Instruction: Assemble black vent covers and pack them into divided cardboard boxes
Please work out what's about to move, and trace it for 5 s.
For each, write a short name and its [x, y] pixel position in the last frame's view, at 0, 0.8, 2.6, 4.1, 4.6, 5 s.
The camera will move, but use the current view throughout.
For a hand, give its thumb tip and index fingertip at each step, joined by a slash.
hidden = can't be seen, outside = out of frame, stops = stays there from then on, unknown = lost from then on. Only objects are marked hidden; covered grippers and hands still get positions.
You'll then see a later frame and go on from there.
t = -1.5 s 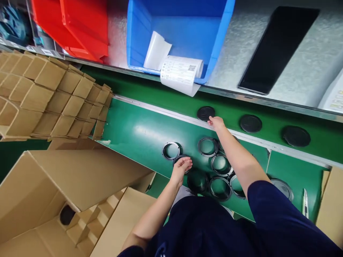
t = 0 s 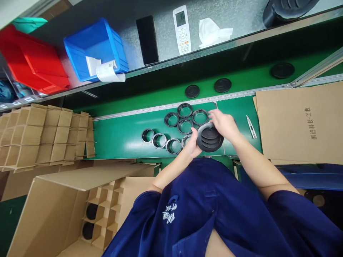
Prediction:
black round vent cover: [210, 137] [201, 134] [202, 112] stops
black round vent cover: [192, 91] [192, 91] [184, 93] [201, 134] [202, 133] [204, 131]
left hand: [192, 124]/[208, 123] [182, 123]/[203, 123] [165, 135]/[170, 135] [188, 124]/[202, 125] [184, 136]/[191, 138] [178, 140]/[184, 141]
right hand: [208, 115]/[206, 115] [207, 122]/[199, 128] [187, 88]/[189, 92] [205, 140]/[199, 130] [197, 142]/[200, 126] [196, 133]/[199, 123]

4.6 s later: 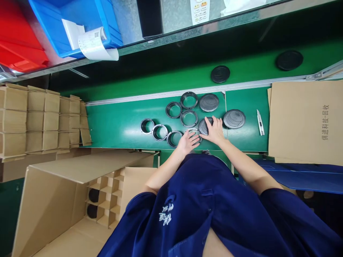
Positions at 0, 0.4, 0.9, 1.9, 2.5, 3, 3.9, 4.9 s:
black round vent cover: [220, 74] [220, 74] [213, 72] [204, 132] [198, 145] [193, 137] [194, 139] [194, 139]
black round vent cover: [289, 60] [289, 60] [289, 60] [289, 60] [289, 60] [289, 60] hidden [200, 125]
left hand: [187, 130]/[196, 132] [180, 133]/[187, 134] [175, 127]/[178, 127] [189, 120]/[204, 118] [188, 134]/[201, 137] [173, 144]/[180, 146] [180, 137]/[179, 137] [183, 114]/[198, 109]
right hand: [201, 136]/[206, 119] [201, 127]/[204, 115] [217, 63]/[216, 73] [209, 128]/[201, 128] [200, 159]/[195, 144] [188, 146]/[189, 130] unknown

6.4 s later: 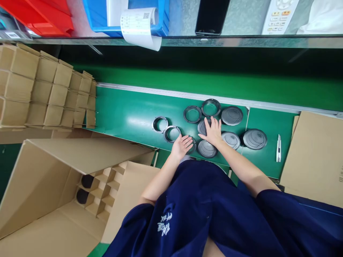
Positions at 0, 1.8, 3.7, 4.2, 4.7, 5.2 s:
black round vent cover: [230, 141] hidden hidden [99, 155] stops
black round vent cover: [207, 148] [129, 181] hidden [95, 166] stops
black round vent cover: [206, 127] hidden [209, 126] [212, 128] [138, 178] [95, 205]
black round vent cover: [255, 139] hidden [249, 139] [208, 156] [163, 174] [93, 194]
left hand: [181, 134]/[189, 136] [135, 187]/[119, 176] [161, 161]/[162, 156] [220, 138]/[224, 122] [142, 193]/[129, 177] [97, 205]/[84, 206]

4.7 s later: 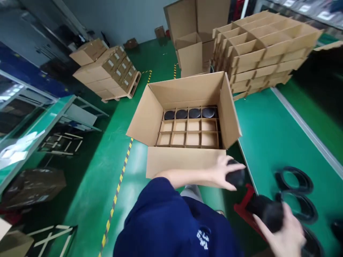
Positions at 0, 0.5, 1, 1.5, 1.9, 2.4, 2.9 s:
black round vent cover: outside outside outside outside outside outside [300, 241]
black round vent cover: [236, 173] [167, 125] [170, 126] [168, 123] stops
black round vent cover: [267, 213] [178, 122] [180, 125] stops
left hand: [234, 189]/[242, 166] [170, 128]/[167, 118] [171, 127]/[171, 123] [177, 124]/[176, 116] [261, 197]/[256, 186] outside/[297, 238] outside/[338, 254]
right hand: [248, 210]/[269, 191] [174, 128]/[179, 116] [174, 129]/[178, 121] [193, 147]/[193, 147] outside unknown

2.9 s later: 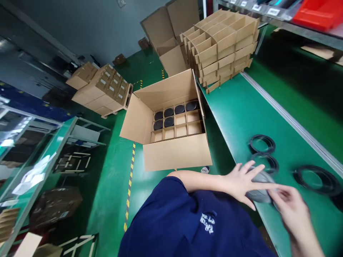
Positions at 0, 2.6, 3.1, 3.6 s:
right hand: [269, 184]/[273, 183] outside outside outside

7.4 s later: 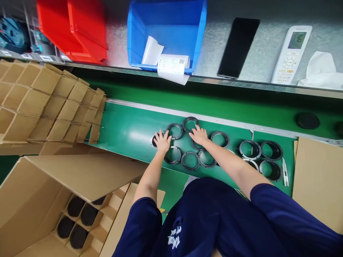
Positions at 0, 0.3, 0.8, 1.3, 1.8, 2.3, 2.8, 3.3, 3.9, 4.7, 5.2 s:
black round vent cover: [308, 121] [308, 121] [308, 121] [293, 111] [252, 149] [256, 166] [265, 166] [264, 152] [277, 145] [301, 153] [331, 164]
black round vent cover: [340, 129] [340, 129] [340, 129] [340, 129] [340, 129] [340, 129] [340, 129] [340, 129] [340, 129] [276, 125] [258, 158]
black plastic ring: [158, 141] [151, 136] [155, 137] stops
black plastic ring: [175, 131] [169, 125] stops
left hand: [171, 136]/[167, 131] [167, 129]/[160, 124] [214, 159]/[212, 151] [247, 149]/[239, 146] [242, 137]/[258, 140] [246, 151]/[262, 156] [252, 149]/[274, 160] [254, 147]/[258, 151] [235, 147]/[239, 150] [270, 143]/[262, 136] [253, 147]/[266, 147]
right hand: [190, 133]/[192, 130] [199, 132]/[199, 127] unknown

